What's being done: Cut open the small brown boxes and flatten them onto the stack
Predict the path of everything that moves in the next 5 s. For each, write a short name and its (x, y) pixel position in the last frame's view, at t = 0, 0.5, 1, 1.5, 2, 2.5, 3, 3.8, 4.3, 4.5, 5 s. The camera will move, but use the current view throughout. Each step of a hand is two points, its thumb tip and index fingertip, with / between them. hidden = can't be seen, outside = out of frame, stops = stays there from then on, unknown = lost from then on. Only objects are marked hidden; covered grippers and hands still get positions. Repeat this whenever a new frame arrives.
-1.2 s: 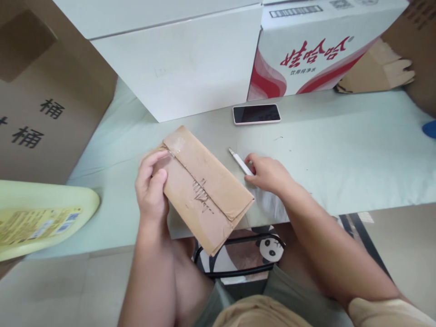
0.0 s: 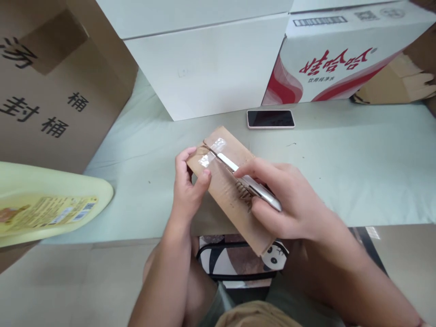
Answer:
white utility knife: (247, 181) (243, 187) (235, 185) (244, 184) (254, 186) (260, 190) (268, 184) (267, 183) (263, 180) (267, 177) (262, 178)
right hand: (258, 200)/(236, 184) (244, 203)/(221, 181) (240, 200)/(219, 180) (245, 194)/(222, 174) (255, 194)/(229, 177) (261, 197)/(234, 183) (270, 196)/(239, 180) (270, 198)/(238, 178) (270, 195)/(240, 174) (272, 191)/(244, 173) (270, 197)/(239, 176)

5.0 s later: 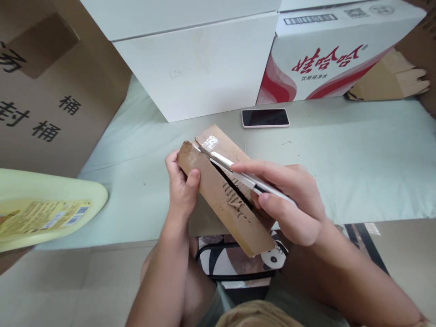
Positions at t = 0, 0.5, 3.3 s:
small brown cardboard box: (226, 189) (226, 190) (224, 135)
right hand: (259, 197)/(229, 176) (258, 204)/(229, 182) (235, 185)/(237, 179)

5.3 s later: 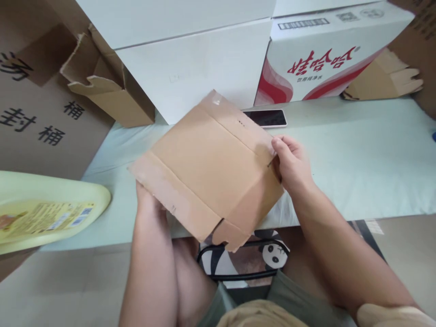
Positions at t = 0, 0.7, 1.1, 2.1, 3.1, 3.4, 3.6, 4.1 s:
small brown cardboard box: (208, 170) (204, 152) (208, 131) (296, 51) (421, 49) (391, 73) (389, 70) (371, 76)
left hand: (151, 154)/(161, 155) (128, 153)/(150, 141) (143, 156)/(149, 146) outside (260, 287)/(287, 264) (258, 275)/(282, 257) (256, 275)/(283, 256) (183, 289)/(225, 248)
right hand: (269, 140)/(270, 150) (261, 147)/(277, 130) (251, 160)/(249, 157) (302, 120)/(270, 134) (383, 85)/(377, 89) (362, 94)/(362, 97) (347, 90)/(349, 92) (249, 132)/(245, 133)

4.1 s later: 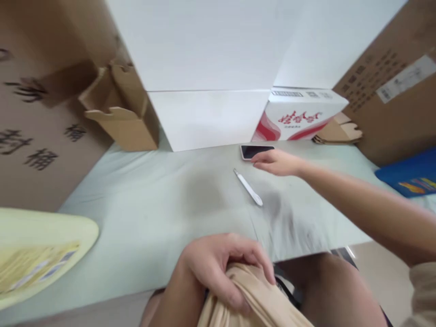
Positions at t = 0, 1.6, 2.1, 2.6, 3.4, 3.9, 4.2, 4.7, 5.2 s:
small brown cardboard box: (126, 114) (227, 187) (236, 207) (234, 207) (232, 209) (235, 209) (235, 209) (231, 210) (211, 204)
left hand: outside/(265, 287) (320, 312)/(327, 303) (151, 214)/(164, 187) (206, 208)/(188, 191) (190, 211)/(195, 196) (189, 211)/(201, 205) (190, 210)/(204, 204) (185, 211)/(198, 202) (158, 211)/(168, 204)
right hand: (255, 165)/(250, 165) (268, 210)/(283, 210) (298, 209)/(296, 209) (272, 202)/(275, 176) (271, 207)/(268, 213) (271, 208)/(267, 215) (271, 208)/(268, 215) (288, 198)/(277, 192) (261, 194)/(255, 195)

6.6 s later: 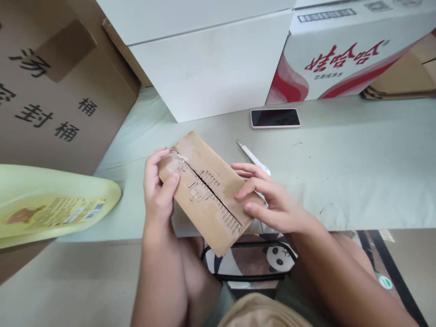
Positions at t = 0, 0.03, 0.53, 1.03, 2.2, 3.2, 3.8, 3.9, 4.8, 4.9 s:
white utility knife: (254, 158) (254, 158) (254, 158) (253, 158) hidden (255, 193) (257, 193) (259, 195) (269, 203) (279, 193)
small brown cardboard box: (208, 191) (207, 191) (214, 193) (226, 196) (234, 206) (233, 205) (233, 205) (233, 205) (235, 207) (237, 207)
left hand: (179, 173)/(167, 153) (179, 175)/(167, 154) (185, 178)/(179, 159) (193, 178)/(188, 160) (196, 169)/(189, 167) (200, 165)/(192, 167) (200, 165)/(191, 167) (200, 165)/(192, 167) (189, 167)/(192, 166) (187, 165)/(192, 167)
right hand: (241, 208)/(238, 205) (241, 208)/(238, 205) (251, 203)/(235, 207) (259, 181)/(257, 175) unknown

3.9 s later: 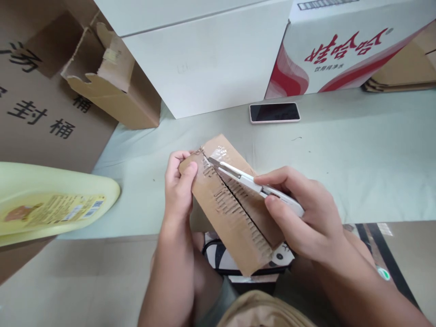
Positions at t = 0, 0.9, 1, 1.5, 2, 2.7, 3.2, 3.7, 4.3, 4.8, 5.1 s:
white utility knife: (257, 185) (267, 192) (277, 181) (258, 149) (254, 162) (254, 162) (254, 162) hidden hidden hidden hidden
small brown cardboard box: (232, 200) (234, 202) (236, 202) (238, 202) (229, 210) (227, 210) (192, 213) (204, 187) (231, 144) (234, 147) (230, 148)
left hand: (198, 160)/(190, 163) (186, 161)/(190, 161) (184, 160)/(190, 163) (183, 156)/(189, 164) (167, 171)/(172, 180) (168, 176)/(164, 185) (125, 165)/(138, 178) unknown
right hand: (268, 194)/(258, 193) (279, 201)/(266, 198) (290, 194)/(278, 184) (263, 169)/(252, 165) (255, 180)/(251, 172) (266, 166)/(259, 168) (252, 174)/(253, 196) (258, 193)/(239, 156) (255, 177)/(253, 171) (247, 180)/(253, 160) (277, 154)/(271, 151)

